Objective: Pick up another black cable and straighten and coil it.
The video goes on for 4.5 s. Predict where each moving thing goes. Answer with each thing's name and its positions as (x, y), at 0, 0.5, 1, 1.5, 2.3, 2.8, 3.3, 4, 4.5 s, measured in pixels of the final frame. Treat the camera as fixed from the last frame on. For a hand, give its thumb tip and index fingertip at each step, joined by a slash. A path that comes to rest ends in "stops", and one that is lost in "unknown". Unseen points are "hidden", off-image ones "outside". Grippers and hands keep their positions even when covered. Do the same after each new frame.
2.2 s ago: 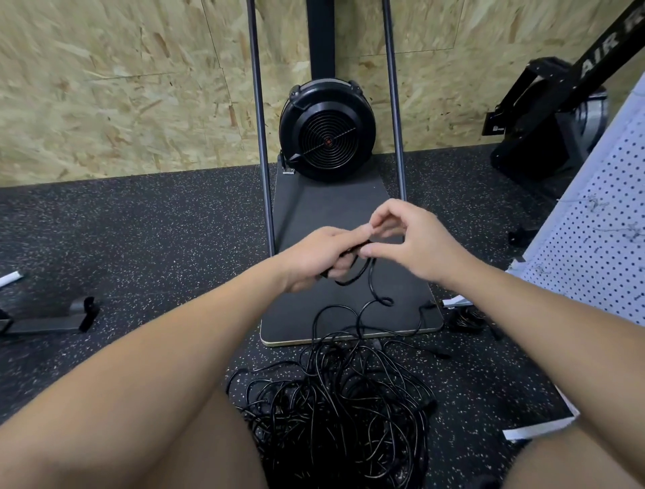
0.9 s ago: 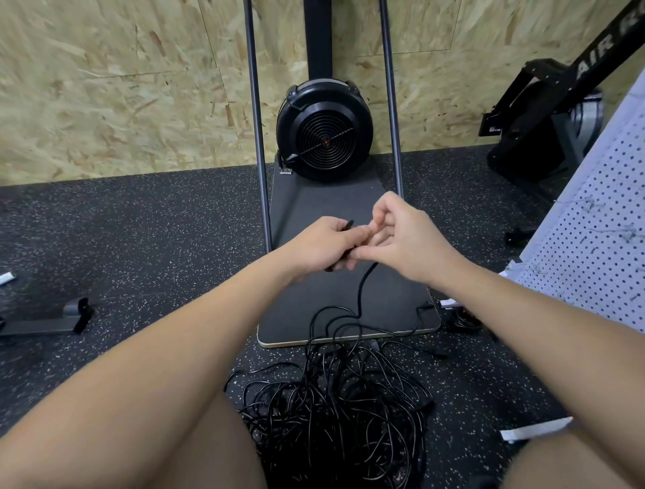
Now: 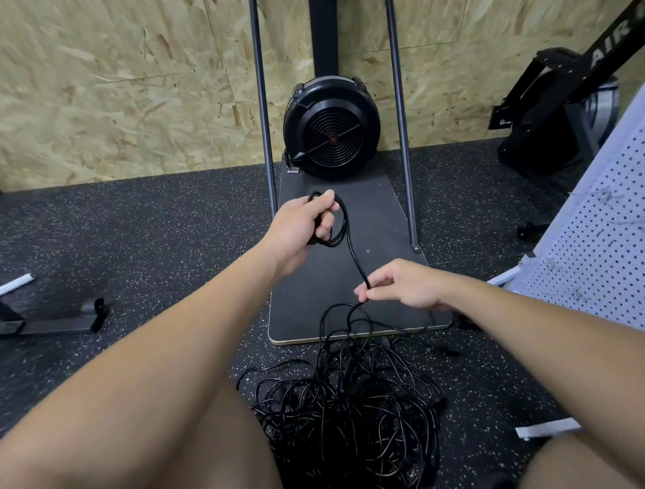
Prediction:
black power cable: (331, 222) (341, 235) (361, 244) (330, 222) (371, 253) (342, 232) (382, 254) (368, 241) (344, 233)
left hand: (331, 195)/(334, 209) (351, 214)/(356, 219) (376, 236)/(365, 239) (323, 199)/(324, 209) (383, 231)/(379, 246) (338, 218)/(338, 222) (385, 219)/(384, 249) (374, 222)/(360, 233) (346, 223)/(341, 225)
right hand: (367, 293)/(361, 299) (379, 261)/(380, 264) (391, 257)/(398, 231) (398, 264)/(391, 272) (382, 240)/(394, 218) (405, 279)/(397, 283) (378, 233)/(387, 207) (380, 299)/(394, 239) (399, 278)/(401, 286)

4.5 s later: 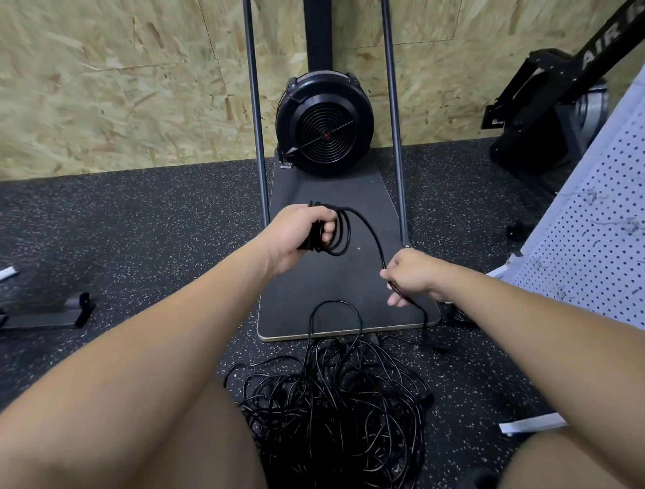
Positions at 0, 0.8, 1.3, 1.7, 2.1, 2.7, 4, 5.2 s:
black power cable: (332, 229) (369, 255) (374, 252) (378, 265) (375, 254) (362, 258) (386, 277) (368, 273)
left hand: (334, 219)/(328, 221) (375, 261)/(362, 257) (359, 254)/(358, 252) (371, 251)/(364, 257) (372, 245)/(367, 252) (363, 254)/(356, 260) (384, 266)/(375, 267) (369, 262)/(352, 257)
right hand: (387, 275)/(388, 283) (369, 242)/(363, 209) (389, 238)/(386, 246) (381, 251)/(380, 243) (382, 241)/(381, 253) (404, 201)/(402, 220) (383, 259)/(401, 260) (394, 220)/(386, 230)

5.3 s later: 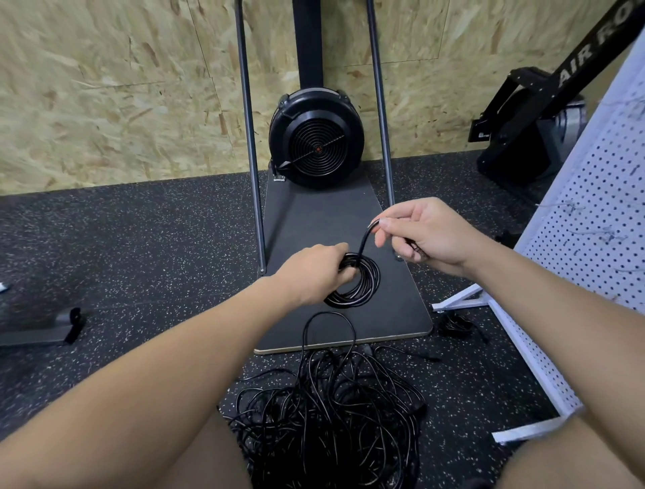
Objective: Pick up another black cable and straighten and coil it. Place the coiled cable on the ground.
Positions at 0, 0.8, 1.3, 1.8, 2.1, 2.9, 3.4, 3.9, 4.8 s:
black power cable: (354, 279) (368, 271) (361, 260) (347, 263) (353, 275) (359, 270) (379, 236) (430, 237) (462, 327)
left hand: (355, 269)/(336, 268) (360, 262)/(369, 248) (345, 251)/(353, 239) (328, 259)/(348, 238) (361, 267)/(360, 253) (364, 264)/(361, 256) (370, 214)/(368, 218) (425, 228)/(423, 230) (453, 330)/(451, 321)
right hand: (385, 225)/(377, 232) (377, 255)/(367, 254) (365, 255)/(357, 259) (383, 261)/(371, 271) (388, 276)/(377, 290) (392, 273)/(365, 264) (398, 198)/(381, 231) (450, 200)/(433, 231) (474, 326)/(475, 325)

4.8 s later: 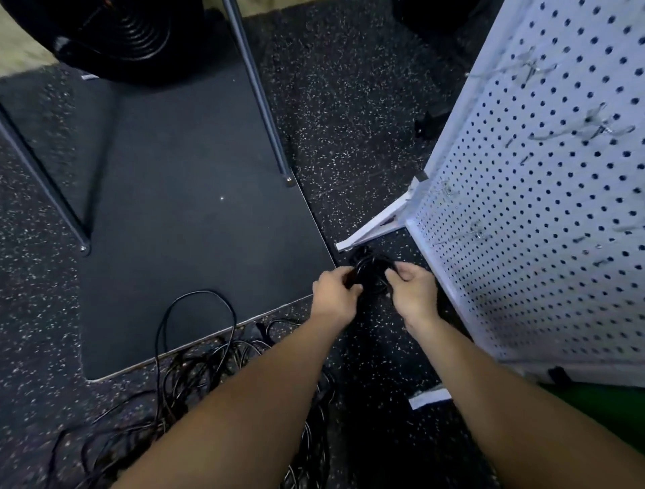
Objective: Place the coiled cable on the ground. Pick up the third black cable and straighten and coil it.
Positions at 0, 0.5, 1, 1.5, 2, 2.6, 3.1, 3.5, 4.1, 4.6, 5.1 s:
black power cable: (371, 274) (366, 287) stops
black power cable: hidden hidden hidden (146, 451) (57, 420) outside outside outside outside outside outside
left hand: (359, 286)/(356, 270) (319, 303)/(320, 285) (126, 387)/(136, 376) (129, 468)/(133, 453) (53, 423)/(59, 424) outside outside outside outside outside outside
right hand: (385, 272)/(388, 267) (395, 274)/(395, 270) (144, 408)/(166, 399) (162, 473)/(165, 443) (54, 414)/(60, 426) outside outside outside outside outside outside

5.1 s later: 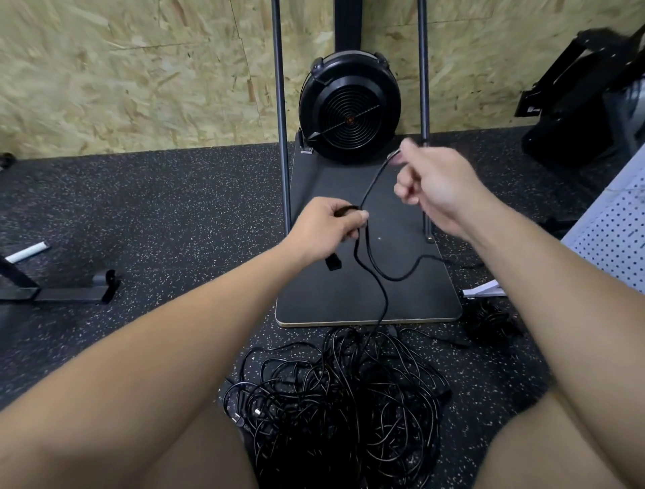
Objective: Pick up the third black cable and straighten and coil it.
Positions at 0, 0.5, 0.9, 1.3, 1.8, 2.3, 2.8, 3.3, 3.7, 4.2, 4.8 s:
black power cable: (365, 220) (352, 220) (334, 226) (360, 235) (372, 228) (358, 253) (354, 220) (341, 235) (359, 224) (324, 250) (353, 241)
left hand: (363, 215)/(358, 229) (359, 173)/(355, 190) (326, 180)/(330, 197) (356, 238)/(357, 239) (336, 222)/(344, 227) (355, 214)/(360, 233) (324, 175)/(342, 178) (344, 201)/(348, 229) (357, 194)/(350, 213) (338, 213)/(345, 220) (362, 218)/(365, 236)
right hand: (408, 143)/(393, 165) (339, 269)/(338, 260) (327, 229)/(331, 248) (383, 160)/(371, 180) (404, 170)/(390, 180) (360, 240)/(352, 230) (359, 230)/(368, 251) (346, 236)/(351, 238) (367, 235)/(368, 219) (355, 287)/(343, 290) (362, 219)/(375, 214)

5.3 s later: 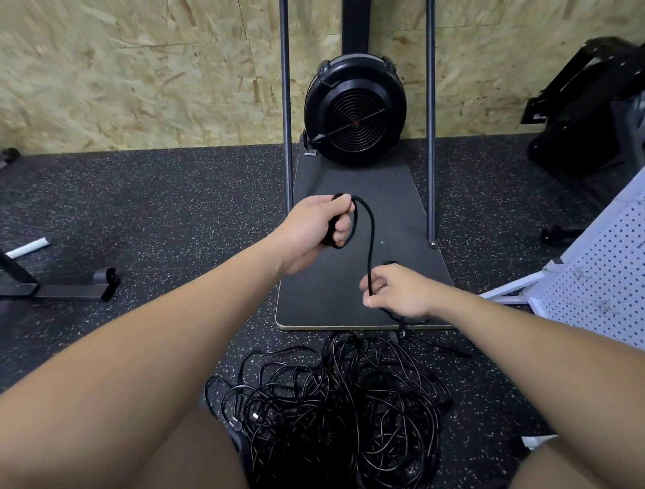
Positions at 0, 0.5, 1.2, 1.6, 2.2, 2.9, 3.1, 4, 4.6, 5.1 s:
black power cable: (349, 222) (340, 243) (335, 222) (305, 222) (342, 245) (334, 223) (315, 226) (359, 256) (350, 231) (318, 229)
left hand: (349, 199)/(349, 213) (353, 230)/(359, 241) (336, 197)/(339, 214) (295, 204)/(301, 209) (355, 225)/(358, 243) (336, 196)/(338, 214) (311, 200)/(312, 214) (376, 230)/(369, 249) (354, 203)/(352, 222) (324, 214)/(329, 218)
right hand: (365, 304)/(364, 293) (355, 240)/(360, 231) (382, 312)/(385, 308) (389, 258)/(399, 253) (360, 231)/(379, 236) (397, 296)/(397, 283) (395, 256)/(411, 254) (378, 239)/(383, 220) (366, 323)/(364, 304) (357, 265)/(365, 274)

